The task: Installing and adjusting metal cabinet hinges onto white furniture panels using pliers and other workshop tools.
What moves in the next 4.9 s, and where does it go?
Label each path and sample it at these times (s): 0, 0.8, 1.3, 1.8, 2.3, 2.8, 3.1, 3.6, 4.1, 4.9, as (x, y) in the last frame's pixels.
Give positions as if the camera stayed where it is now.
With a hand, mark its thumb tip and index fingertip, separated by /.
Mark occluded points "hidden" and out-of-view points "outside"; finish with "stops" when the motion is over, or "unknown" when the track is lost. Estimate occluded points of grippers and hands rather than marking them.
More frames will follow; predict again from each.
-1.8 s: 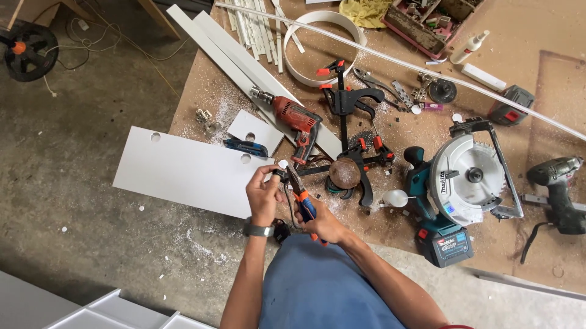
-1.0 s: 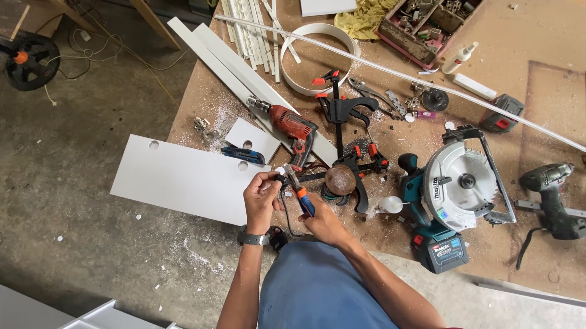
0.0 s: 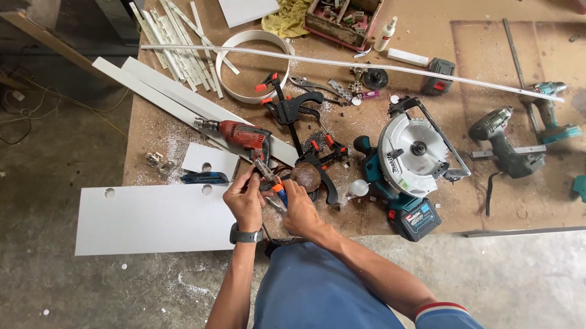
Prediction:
pliers with blue and orange handles: (277, 186) (279, 180) (271, 186) (270, 191) (266, 196) (264, 198) (263, 198) (289, 199) (312, 191) (311, 194)
small black round fitting: (256, 173) (246, 176) (245, 187) (246, 193) hidden hidden hidden (199, 228) (121, 193) (139, 191)
left hand: (257, 174)/(256, 164) (245, 181)/(247, 175) (241, 186)/(246, 187) (242, 190)/(243, 194) (239, 193)/(245, 200) (238, 193)/(243, 201) (238, 194)/(243, 199) (191, 229)/(193, 222) (125, 197)/(119, 190) (136, 202)/(143, 192)
right hand: (291, 208)/(285, 188) (287, 211)/(274, 191) (291, 212)/(282, 168) (291, 213)/(283, 173) (290, 216)/(277, 182) (286, 214)/(273, 188) (287, 216)/(274, 193) (292, 217)/(296, 200) (301, 207)/(317, 190) (302, 208)/(317, 191)

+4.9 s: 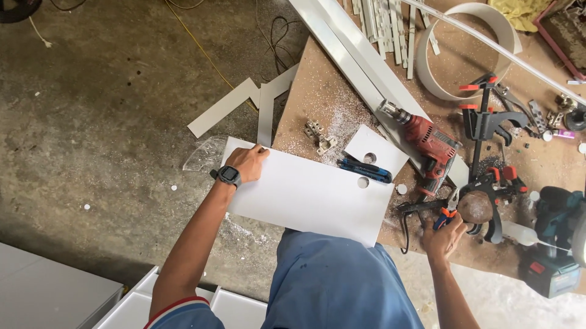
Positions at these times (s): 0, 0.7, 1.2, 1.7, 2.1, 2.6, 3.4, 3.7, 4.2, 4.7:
pliers with blue and orange handles: (449, 212) (448, 213) (449, 214) (446, 213) (445, 215) (451, 220) (298, 188) (321, 192) (366, 209) (384, 212)
small black round fitting: (262, 150) (259, 154) hidden hidden hidden hidden hidden hidden hidden (285, 192)
left hand: (257, 162)/(265, 152) (260, 153)/(234, 126) (261, 151)/(238, 132) (258, 152)/(234, 134) (256, 154)/(239, 138) (256, 156)/(238, 141) (256, 153)/(221, 134) (259, 149)/(230, 139) (252, 143)/(225, 127) (284, 194)/(284, 181)
right hand: (430, 221)/(459, 213) (430, 222)/(460, 213) (430, 222)/(459, 213) (428, 223)/(459, 215) (428, 223)/(457, 215) (429, 226)/(460, 220) (296, 213)/(300, 186) (317, 217)/(323, 190) (359, 236)/(369, 207) (391, 246)/(385, 221)

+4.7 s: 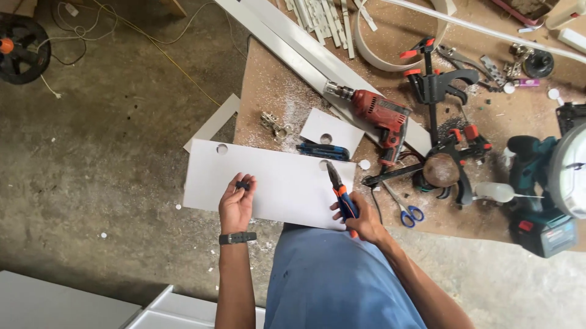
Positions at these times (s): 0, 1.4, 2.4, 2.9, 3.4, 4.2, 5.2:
pliers with blue and orange handles: (341, 191) (398, 178) (411, 146) (407, 153) (400, 156) (394, 163) (371, 167)
small black round fitting: (243, 186) (388, 167) (385, 144) (385, 139) (376, 143) (371, 151) (348, 160)
left hand: (242, 187)/(242, 175) (386, 167)/(384, 164) (389, 145)/(393, 145) (390, 145)/(387, 135) (374, 149)/(374, 141) (365, 148)/(367, 149) (352, 159)/(351, 162)
right hand: (350, 223)/(344, 201) (410, 211)/(403, 183) (428, 173)/(443, 125) (426, 188)/(416, 139) (421, 189)/(406, 138) (416, 191)/(403, 141) (395, 191)/(385, 157)

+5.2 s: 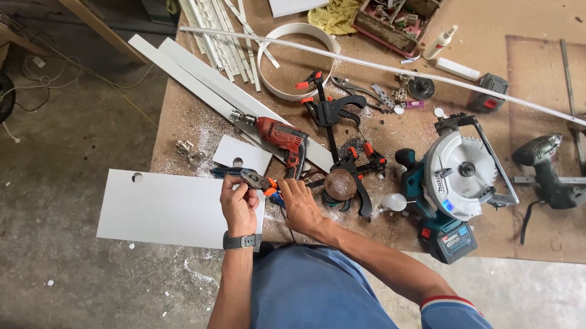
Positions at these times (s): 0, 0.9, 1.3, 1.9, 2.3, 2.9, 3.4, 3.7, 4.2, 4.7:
pliers with blue and orange handles: (270, 188) (258, 194) (255, 200) (303, 181) (291, 182) (295, 186) (297, 181) (289, 179) (280, 188) (279, 195)
small black round fitting: (241, 181) (243, 180) (240, 178) (248, 182) (263, 174) (271, 171) (279, 168) (270, 173) hidden hidden
left hand: (245, 180)/(243, 183) (239, 178)/(239, 179) (236, 177)/(236, 176) (242, 180)/(249, 174) (254, 170)/(261, 177) (293, 168)/(289, 169) (271, 164)/(279, 165) (264, 167)/(271, 165) (260, 175)/(262, 165) (256, 178)/(258, 169)
right hand: (294, 209)/(282, 179) (270, 220)/(268, 198) (259, 239)/(251, 219) (298, 207)/(298, 197) (288, 214)/(289, 198) (303, 225)/(289, 194) (311, 212)/(312, 170) (309, 207)/(303, 168) (302, 212)/(291, 175) (298, 213)/(285, 179)

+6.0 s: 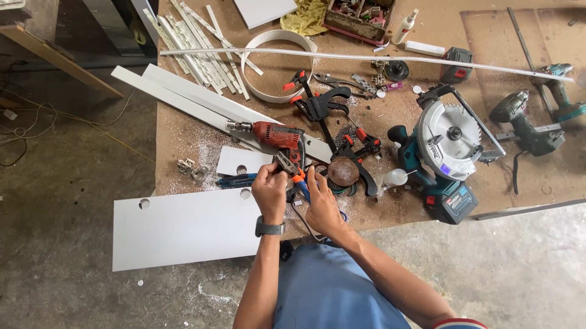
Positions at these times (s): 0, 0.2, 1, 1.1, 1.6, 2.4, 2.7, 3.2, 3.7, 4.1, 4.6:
pliers with blue and orange handles: (298, 176) (298, 176) (290, 181) (290, 181) (289, 177) (288, 177) (288, 174) (285, 174) (284, 178) (284, 179) (288, 183)
small black round fitting: (278, 167) (278, 165) (270, 169) (270, 169) (272, 164) (264, 165) (265, 165) (263, 168) stops
left hand: (281, 171)/(279, 166) (276, 168)/(277, 163) (269, 171)/(269, 168) (269, 171)/(269, 168) (271, 169)/(269, 162) (259, 166)/(262, 163) (259, 168)/(260, 163) (262, 169)/(260, 167) (261, 172)/(259, 175) (262, 174)/(259, 173) (256, 172)/(261, 168)
right hand: (316, 205)/(314, 167) (316, 206)/(315, 167) (312, 208)/(298, 170) (311, 207)/(298, 171) (301, 203)/(298, 174) (297, 209)/(290, 196) (302, 202)/(297, 165) (305, 202)/(303, 161) (305, 204)/(296, 171) (302, 203)/(293, 179) (303, 211)/(296, 200)

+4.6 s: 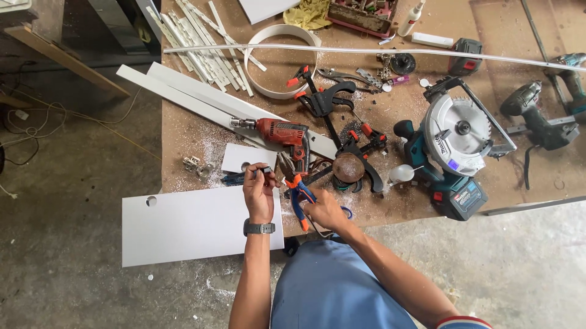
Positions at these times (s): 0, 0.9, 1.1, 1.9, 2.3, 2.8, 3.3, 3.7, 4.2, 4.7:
pliers with blue and orange handles: (293, 182) (300, 176) (301, 175) (302, 167) (294, 169) (292, 181) (286, 193) (317, 179) (329, 185) (334, 186)
small black round fitting: (266, 171) (278, 161) (279, 161) (279, 159) (270, 167) (272, 178) (269, 193) (273, 202) (264, 209) (208, 222)
left hand: (260, 171)/(265, 168) (278, 159)/(277, 163) (280, 159)/(280, 162) (276, 164)/(269, 157) (272, 168)/(272, 165) (273, 178)/(274, 178) (270, 192)/(271, 191) (267, 202)/(274, 195) (261, 207)/(261, 202) (205, 219)/(205, 215)
right hand: (308, 209)/(301, 198) (316, 202)/(309, 166) (320, 203)/(310, 166) (321, 192)/(307, 157) (321, 197)/(302, 156) (315, 205)/(298, 170) (311, 211)/(294, 182) (329, 203)/(323, 176) (332, 205)/(339, 171) (333, 205)/(341, 174)

